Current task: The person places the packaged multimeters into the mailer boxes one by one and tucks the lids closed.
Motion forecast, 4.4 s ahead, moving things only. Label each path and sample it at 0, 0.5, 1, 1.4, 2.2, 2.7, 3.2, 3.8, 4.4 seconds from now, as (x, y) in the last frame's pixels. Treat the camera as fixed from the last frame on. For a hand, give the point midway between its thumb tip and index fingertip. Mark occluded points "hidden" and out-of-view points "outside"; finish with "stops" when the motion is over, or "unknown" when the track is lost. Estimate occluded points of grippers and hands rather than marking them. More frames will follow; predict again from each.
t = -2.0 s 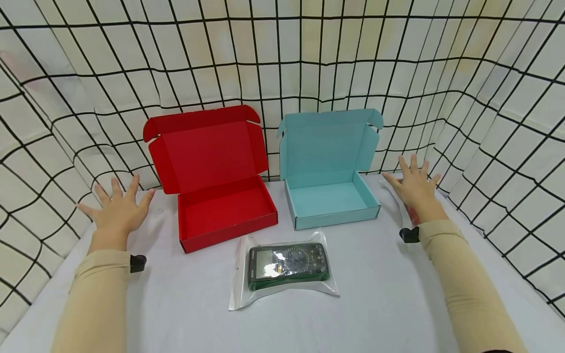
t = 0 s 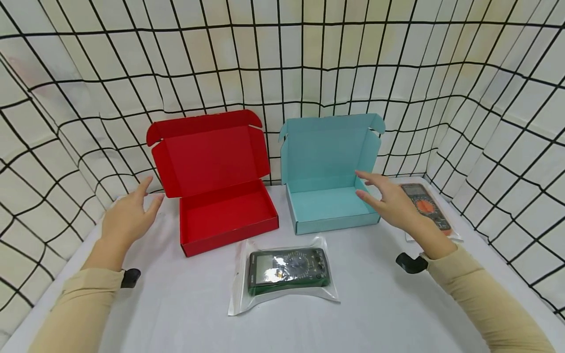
green multimeter in plastic bag: (288, 272) (288, 272) (288, 272) (288, 272) (288, 272) (287, 272) (286, 272) (280, 260) (273, 240)
left hand: (148, 186) (165, 193) (174, 202) (173, 206) (173, 212) stops
right hand: (345, 182) (317, 204) (289, 233) (276, 252) (269, 276) (267, 279) (266, 281) (264, 268) (259, 248)

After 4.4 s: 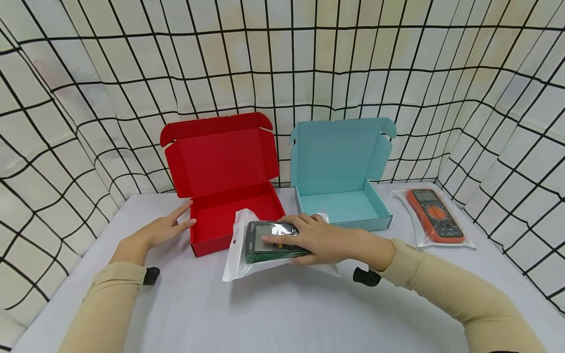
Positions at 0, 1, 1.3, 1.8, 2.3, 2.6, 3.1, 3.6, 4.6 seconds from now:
green multimeter in plastic bag: (282, 242) (263, 224) (256, 220) (249, 214) (243, 209) (240, 202) (237, 199) (238, 203) (238, 222)
right hand: (269, 250) (249, 231) (243, 227) (235, 221) (229, 215) (228, 208) (224, 206) (226, 211) (222, 229)

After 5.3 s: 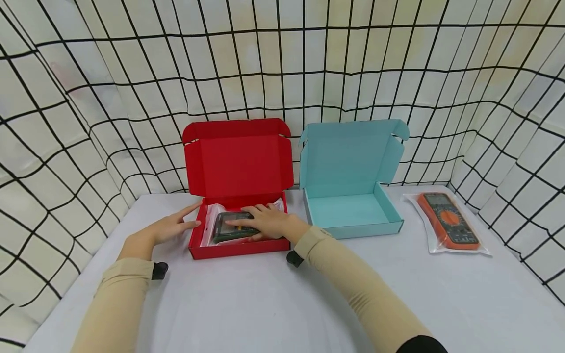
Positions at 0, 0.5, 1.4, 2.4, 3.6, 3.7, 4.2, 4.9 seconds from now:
left hand: (192, 213) (193, 211) (196, 194) (183, 169) (186, 171) (185, 173) (184, 178) (184, 182)
right hand: (230, 231) (230, 228) (250, 188) (262, 176) (266, 182) (267, 183) (268, 188) (270, 194)

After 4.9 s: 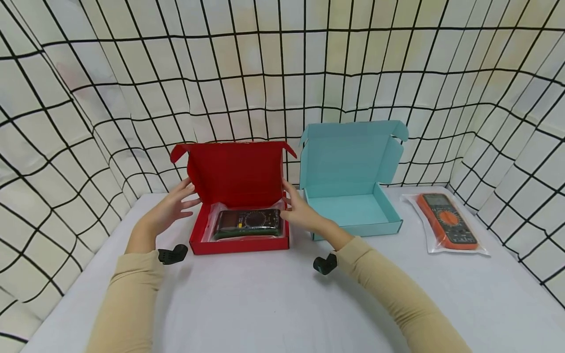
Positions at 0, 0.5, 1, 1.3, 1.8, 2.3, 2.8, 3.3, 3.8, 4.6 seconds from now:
red mailer box: (238, 201) (238, 204) (238, 211) (238, 214) (239, 219) (239, 222) (239, 223) (240, 224) stops
left hand: (185, 181) (182, 188) (178, 195) (174, 199) (178, 183) (190, 200) (202, 214) (209, 221) (216, 224) (233, 223)
right hand: (270, 194) (274, 199) (275, 208) (279, 207) (277, 194) (263, 220) (262, 228) (263, 235) (266, 243) (285, 242)

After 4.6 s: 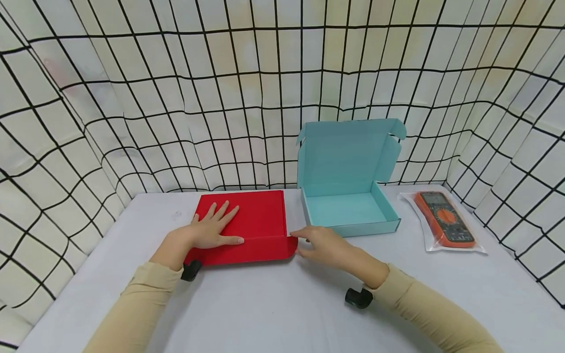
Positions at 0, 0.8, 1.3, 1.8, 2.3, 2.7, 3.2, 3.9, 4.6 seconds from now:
right hand: (283, 242) (279, 251) (280, 247) (279, 248) (279, 250) (278, 251) (279, 253) (277, 245) (259, 232)

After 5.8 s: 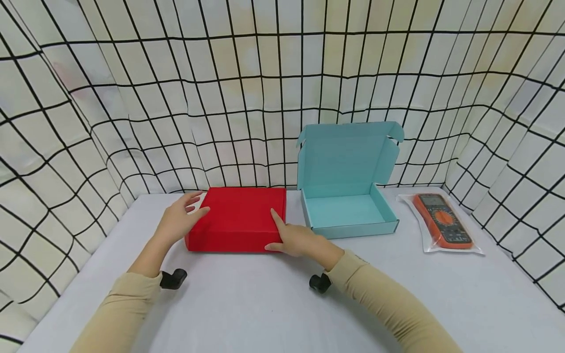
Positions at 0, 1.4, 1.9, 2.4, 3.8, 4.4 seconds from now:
left hand: (195, 200) (185, 233) (184, 233) (185, 237) (179, 257) (179, 258)

